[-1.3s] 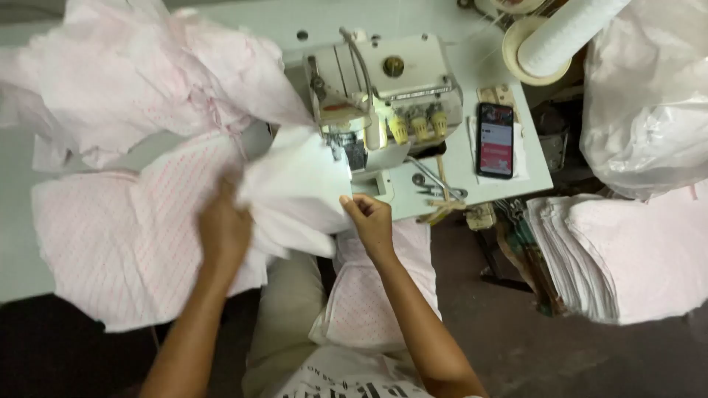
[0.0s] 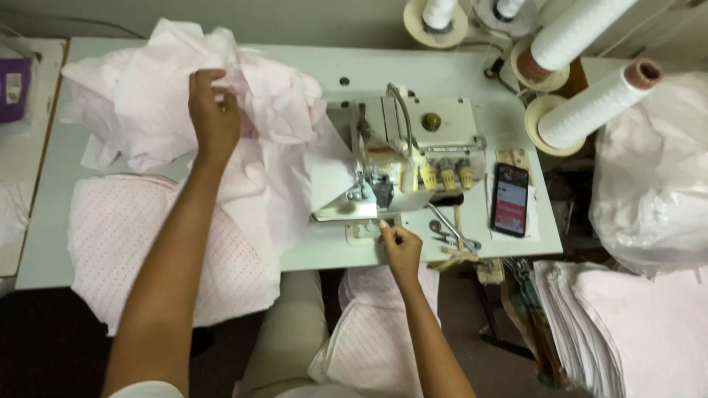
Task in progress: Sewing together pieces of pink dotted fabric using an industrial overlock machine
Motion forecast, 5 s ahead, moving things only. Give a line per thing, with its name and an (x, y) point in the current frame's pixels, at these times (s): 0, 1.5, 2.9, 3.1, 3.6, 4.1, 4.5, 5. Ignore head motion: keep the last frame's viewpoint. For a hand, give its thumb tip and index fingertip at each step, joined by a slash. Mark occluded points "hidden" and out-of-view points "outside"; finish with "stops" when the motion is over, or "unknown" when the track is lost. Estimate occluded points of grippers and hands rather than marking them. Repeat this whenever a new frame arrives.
heap of sewn pink fabric: (188, 94) hidden (137, 97) stops
pink dotted fabric piece: (297, 182) (298, 124) stops
pink dotted fabric piece: (144, 249) (144, 249) (170, 258) (179, 264) (230, 293) (324, 265) (318, 252) (318, 252)
right hand: (382, 224)/(384, 243) (377, 221)/(384, 243) (306, 265)/(314, 266) (237, 284)/(245, 265) (319, 295)/(317, 289) (376, 294)/(376, 294) (406, 334)/(404, 327) (413, 354)/(412, 345)

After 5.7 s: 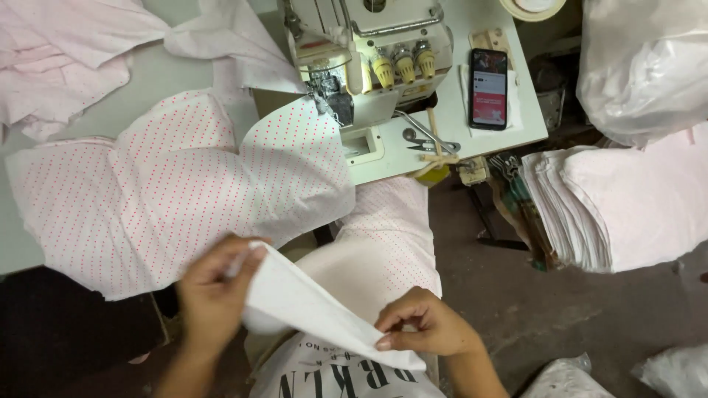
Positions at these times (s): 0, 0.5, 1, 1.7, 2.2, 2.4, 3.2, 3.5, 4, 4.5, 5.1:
pink dotted fabric piece: (282, 171) (281, 194) (270, 205) (261, 241) (280, 191) (274, 167) (286, 145) (282, 156) (242, 113) (229, 74) (177, 34)
pink dotted fabric piece: (326, 298) (289, 197) (269, 227) (228, 277) (279, 198) (284, 166) (293, 129) (287, 144) (246, 112) (233, 75) (185, 35)
left hand: (264, 246)/(267, 246) (312, 113)/(300, 103) (252, 154)/(257, 155) (187, 231)/(194, 221) (294, 96)/(293, 98) (308, 109)/(304, 107) (285, 89)/(276, 74) (259, 174)/(238, 146) (305, 100)/(287, 64) (253, 39)/(225, 16) (186, 46)/(181, 51)
right hand: (379, 342)/(375, 336) (341, 188)/(344, 183) (340, 228)/(340, 222) (362, 261)/(367, 253) (345, 193)/(354, 174) (325, 164)/(334, 151) (333, 166)/(335, 164) (328, 150)/(329, 150) (331, 156)/(332, 158) (333, 129)/(343, 152) (358, 191)/(363, 209)

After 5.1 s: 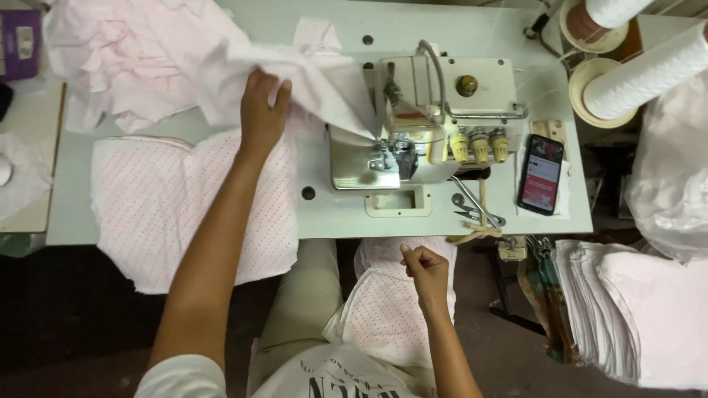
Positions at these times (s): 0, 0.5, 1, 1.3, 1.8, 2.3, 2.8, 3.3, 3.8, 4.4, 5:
pink dotted fabric piece: (288, 83) (276, 71) stops
pink dotted fabric piece: (297, 86) (283, 75) stops
pink dotted fabric piece: (188, 210) (189, 211) (182, 222) (274, 250) (354, 215) (377, 226) (377, 226) (377, 226) (335, 218) (338, 305) (334, 286)
pink dotted fabric piece: (389, 310) (389, 310) (389, 310) (389, 310) (389, 310) (397, 304) (476, 276) (351, 311) (344, 225) (326, 311) (337, 287)
left hand: (285, 89)/(279, 91) (284, 167)/(283, 167) (214, 176)/(215, 181) (352, 180)/(355, 178) (372, 193)/(375, 172) (351, 333)/(346, 327) (436, 253)/(446, 253) (319, 233)/(310, 235) (378, 164)/(368, 151) (269, 225)/(269, 235) (271, 247)/(274, 239)
right hand: (403, 247)/(404, 266) (332, 240)/(342, 253) (242, 261)/(248, 256) (334, 267)/(336, 263) (397, 262)/(398, 261) (423, 316)/(420, 306) (505, 303)/(502, 289) (393, 367)/(402, 378) (383, 231)/(386, 226) (413, 328)/(416, 318) (426, 310)/(430, 310)

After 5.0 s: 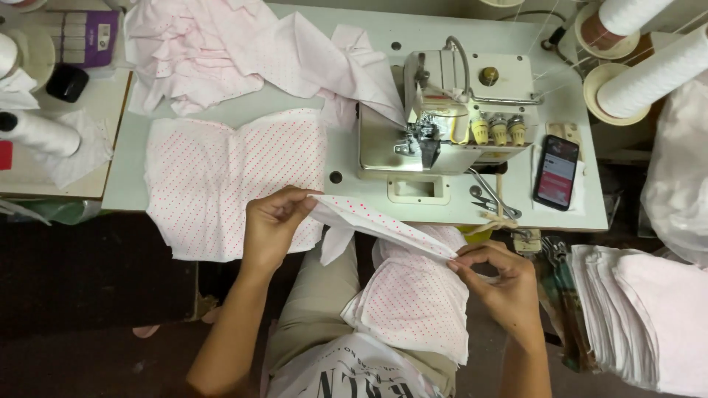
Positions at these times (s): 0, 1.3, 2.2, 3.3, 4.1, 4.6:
pink dotted fabric piece: (376, 221) (371, 182) (366, 159) (370, 114) (376, 79) (376, 79)
pink dotted fabric piece: (374, 232) (378, 187) (376, 163) (375, 119) (380, 83) (380, 83)
left hand: (315, 201)/(318, 194) (415, 171)/(418, 154) (343, 152)/(346, 110) (352, 107)/(331, 96) (319, 154)/(317, 149) (306, 151)/(307, 150)
right hand: (450, 266)/(453, 266) (420, 195)/(418, 193) (408, 192)/(408, 193) (433, 198)/(431, 212) (378, 219)/(383, 232) (327, 201)/(334, 193)

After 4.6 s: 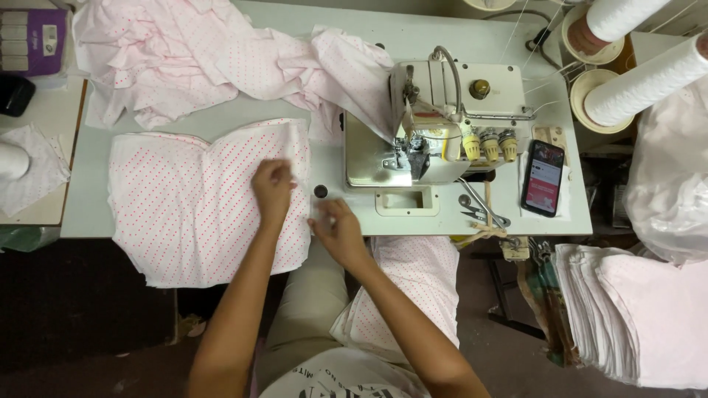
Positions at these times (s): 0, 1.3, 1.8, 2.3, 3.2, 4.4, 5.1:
pink dotted fabric piece: (210, 205) (348, 209) (348, 209) (348, 209) (353, 218) (365, 275) (329, 212)
pink dotted fabric piece: (409, 298) (402, 308) (402, 307) (460, 307) (375, 213) (370, 290) (335, 218)
left hand: (285, 169)/(287, 168) (362, 298)/(368, 298) (378, 302)/(382, 302) (368, 277)/(369, 277) (381, 167)/(372, 168) (282, 223)/(287, 226) (401, 187)/(401, 169)
right hand: (310, 224)/(317, 215) (422, 276)/(423, 270) (410, 324)/(408, 311) (473, 366)/(466, 357) (393, 238)/(391, 238) (446, 351)/(467, 345) (400, 213)/(400, 212)

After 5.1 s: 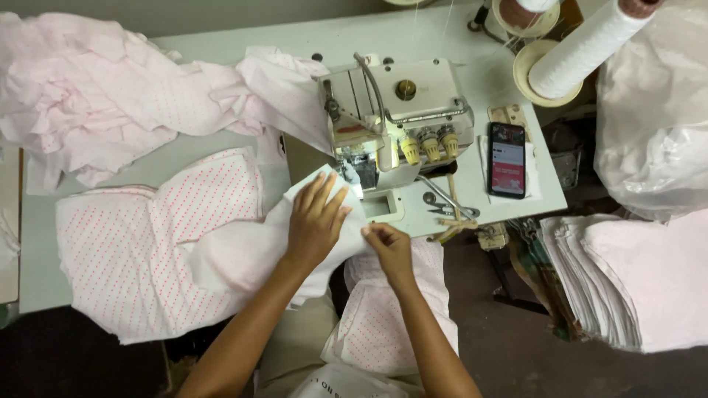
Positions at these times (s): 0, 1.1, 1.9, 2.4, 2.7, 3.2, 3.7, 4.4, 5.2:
pink dotted fabric piece: (282, 243) (266, 200) (271, 155) (222, 92) (254, 106) stops
pink dotted fabric piece: (290, 249) (273, 205) (278, 158) (229, 94) (261, 110) stops
pink dotted fabric piece: (138, 254) (138, 254) (138, 254) (138, 254) (158, 256) (132, 276) (300, 260) (305, 240) (305, 240)
pink dotted fabric piece: (387, 310) (387, 310) (387, 310) (387, 310) (387, 310) (387, 310) (387, 310) (384, 314) (382, 372)
left hand: (351, 205)/(348, 187) (340, 200)/(328, 167) (282, 162)/(272, 162) (224, 139)/(205, 115) (244, 200)/(245, 200) (202, 228)/(201, 232) (340, 192)/(327, 159) (344, 349)/(345, 351) (310, 321)/(307, 325)
right hand: (360, 229)/(360, 227) (356, 233)/(356, 236) (369, 219)/(370, 233) (356, 253)/(361, 272) (321, 260)/(327, 274) (236, 294)/(238, 290) (361, 269)/(360, 270) (404, 318)/(400, 311) outside

